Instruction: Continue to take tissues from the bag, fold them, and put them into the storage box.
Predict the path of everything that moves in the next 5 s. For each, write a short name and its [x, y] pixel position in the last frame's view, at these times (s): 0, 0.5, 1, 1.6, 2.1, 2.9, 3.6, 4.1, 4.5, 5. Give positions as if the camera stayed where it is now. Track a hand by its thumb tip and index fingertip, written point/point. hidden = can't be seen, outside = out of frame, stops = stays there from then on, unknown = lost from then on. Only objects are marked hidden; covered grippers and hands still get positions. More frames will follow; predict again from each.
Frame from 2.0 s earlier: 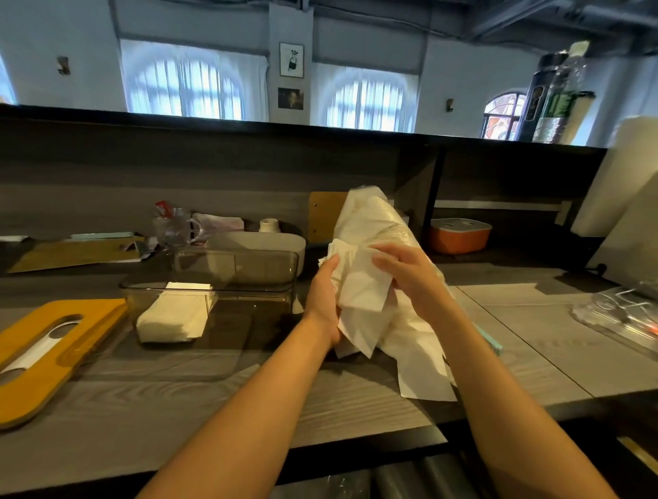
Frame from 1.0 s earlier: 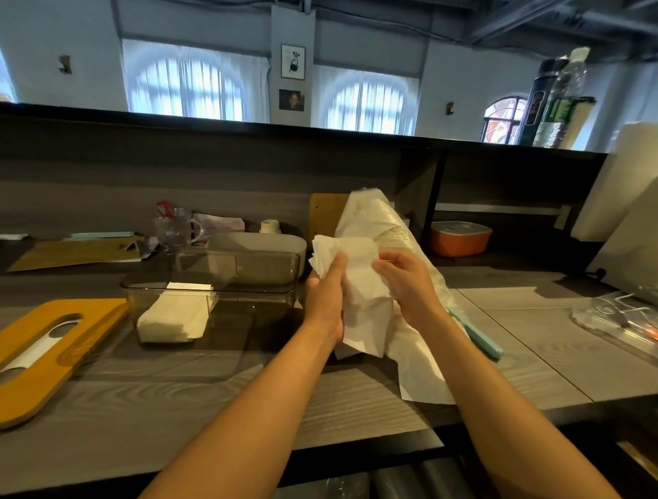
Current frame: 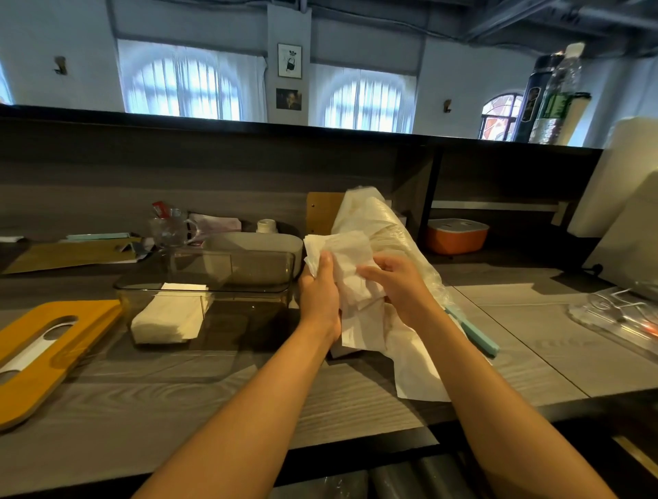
stack of white tissues: [341, 270] [337, 270] [352, 279] [346, 271] [353, 272] [358, 287] [367, 270] [349, 271] [357, 262] [350, 267]
left hand: [325, 252]/[326, 262] [322, 256]/[338, 261] [364, 269]/[358, 272] [343, 273]/[342, 273] [327, 258]/[351, 265] [339, 249]/[353, 251] [339, 257]/[329, 244] [308, 238]/[326, 232] [358, 255]/[363, 259] [346, 263]/[354, 266]
right hand: [354, 264]/[356, 275] [387, 242]/[384, 241] [364, 264]/[363, 249] [367, 328]/[390, 328] [369, 248]/[367, 225] [351, 270]/[356, 263] [382, 232]/[377, 230] [346, 257]/[345, 255] [359, 249]/[362, 245] [375, 257]/[365, 260]

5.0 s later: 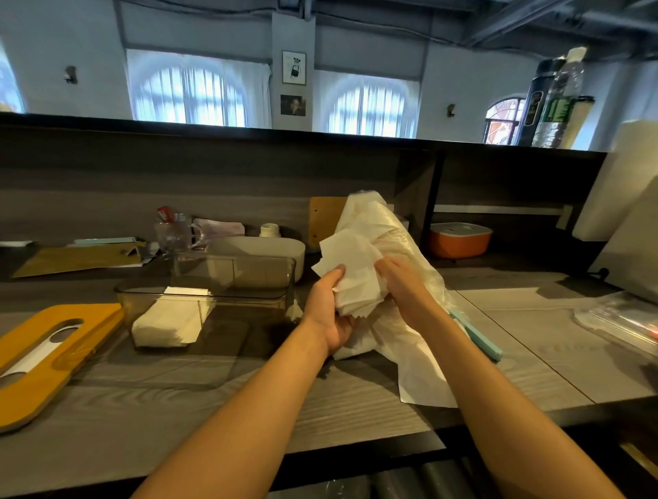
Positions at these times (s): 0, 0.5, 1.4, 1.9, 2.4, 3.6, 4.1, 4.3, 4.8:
stack of white tissues: [352, 271] [343, 271] [362, 280] [372, 298] [375, 324] [375, 341] [378, 347] [376, 357] [372, 354]
single white tissue: [426, 381] [426, 381] [426, 381] [426, 381] [429, 383] [386, 326] [404, 302] [391, 347] [378, 353]
left hand: [347, 267]/[356, 270] [337, 267]/[346, 269] [349, 258]/[365, 262] [374, 288]/[367, 273] [373, 314]/[367, 299] [381, 350]/[380, 326] [337, 307]/[388, 320] [327, 304]/[384, 321] [377, 332]/[384, 331]
right hand: [376, 261]/[366, 264] [403, 233]/[399, 228] [383, 244]/[379, 255] [444, 287]/[436, 287] [417, 358]/[456, 342] [405, 301]/[408, 310] [398, 280]/[397, 266] [391, 325]/[392, 318] [384, 310]/[373, 301]

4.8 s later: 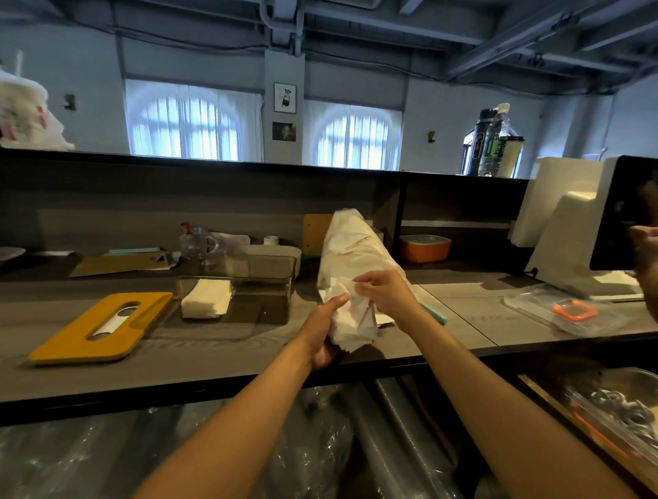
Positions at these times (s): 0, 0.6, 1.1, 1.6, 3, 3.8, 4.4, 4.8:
stack of white tissues: [350, 314] [305, 310] [308, 311] [316, 317] [324, 319] [328, 314] [324, 316] [318, 319]
left hand: [352, 297]/[357, 300] [299, 304]/[296, 301] [300, 303]/[302, 301] [309, 302]/[322, 308] [325, 316]/[332, 307] [319, 305]/[303, 287] [302, 291]/[305, 293] [288, 292]/[290, 295]
right hand: [357, 284]/[350, 280] [330, 317]/[329, 297] [344, 304]/[343, 302] [366, 264]/[358, 270] [328, 283]/[327, 277] [336, 304]/[342, 294] [326, 289]/[332, 291] [333, 293]/[340, 288]

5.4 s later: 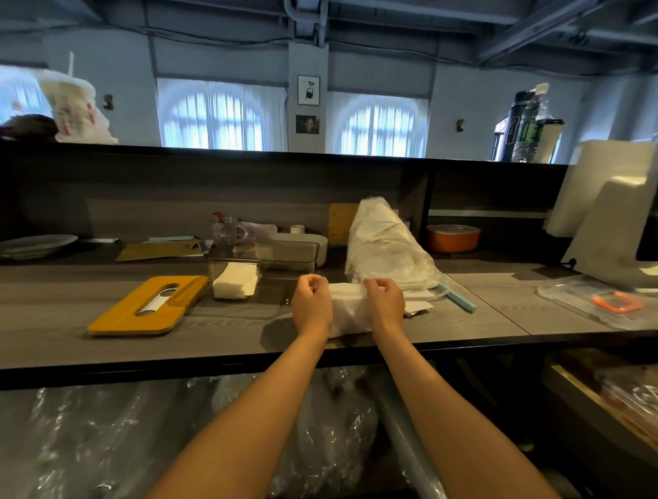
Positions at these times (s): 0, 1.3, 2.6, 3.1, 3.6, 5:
stack of white tissues: [349, 308] [347, 310] [351, 308] [351, 309] [311, 255] [278, 259]
left hand: [321, 275]/[322, 276] [319, 279]/[322, 277] [328, 274]/[330, 278] [324, 278]/[333, 295] [303, 245]/[301, 255] [219, 226]/[217, 236]
right hand: [367, 275]/[367, 279] [367, 282]/[363, 282] [361, 273]/[363, 272] [359, 268]/[353, 287] [318, 247]/[323, 244] [273, 251]/[289, 251]

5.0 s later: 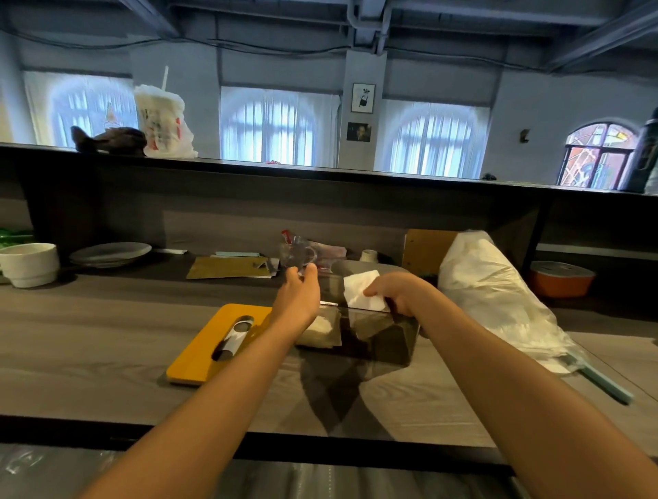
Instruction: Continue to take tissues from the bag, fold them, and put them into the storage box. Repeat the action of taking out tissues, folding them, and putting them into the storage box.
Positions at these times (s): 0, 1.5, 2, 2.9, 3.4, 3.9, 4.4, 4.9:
stack of white tissues: [367, 303] [363, 332] stops
loose bunch of white tissues: [543, 382] [543, 382] [543, 382] [520, 364] [539, 348] [522, 291] [497, 339] [494, 341]
left hand: [308, 263]/[300, 270] [350, 251]/[353, 245] [496, 324]/[496, 325] [496, 318]/[493, 328] [486, 320]/[502, 335] [449, 298]/[473, 309] [503, 348]/[491, 335] [494, 354]/[486, 340]
right hand: [363, 293]/[376, 292] [389, 238]/[373, 251] [549, 318]/[529, 333] [512, 356]/[513, 346] [552, 320]/[549, 319] [539, 257]/[521, 263] [516, 309]/[518, 327] [516, 321]/[523, 322]

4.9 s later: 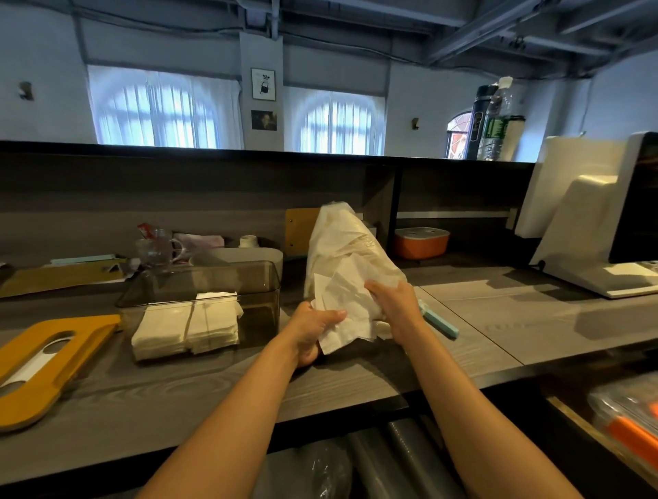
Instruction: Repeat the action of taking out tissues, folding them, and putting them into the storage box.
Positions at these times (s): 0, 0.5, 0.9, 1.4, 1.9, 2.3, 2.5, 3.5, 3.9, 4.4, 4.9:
loose bunch of white tissues: [347, 306] [346, 305] [341, 312] [330, 285] [350, 297] [351, 311] [353, 298] [340, 301] [336, 303] [343, 303] [342, 305]
left hand: [347, 317]/[343, 306] [320, 286]/[341, 291] [324, 279]/[345, 291] [331, 285]/[327, 276] [310, 276]/[344, 285] [334, 290]/[358, 296] [322, 288]/[346, 288] [334, 298]/[334, 288] [345, 299]/[337, 284] [310, 284]/[334, 286] [350, 291]/[354, 290]
right hand: [366, 283]/[376, 283] [373, 269]/[372, 260] [355, 291]/[349, 292] [341, 275]/[342, 279] [366, 275]/[366, 268] [363, 279]/[361, 278] [383, 265]/[384, 256] [369, 276]/[362, 276] [351, 276]/[347, 276] [365, 271]/[383, 259] [342, 291]/[355, 261]

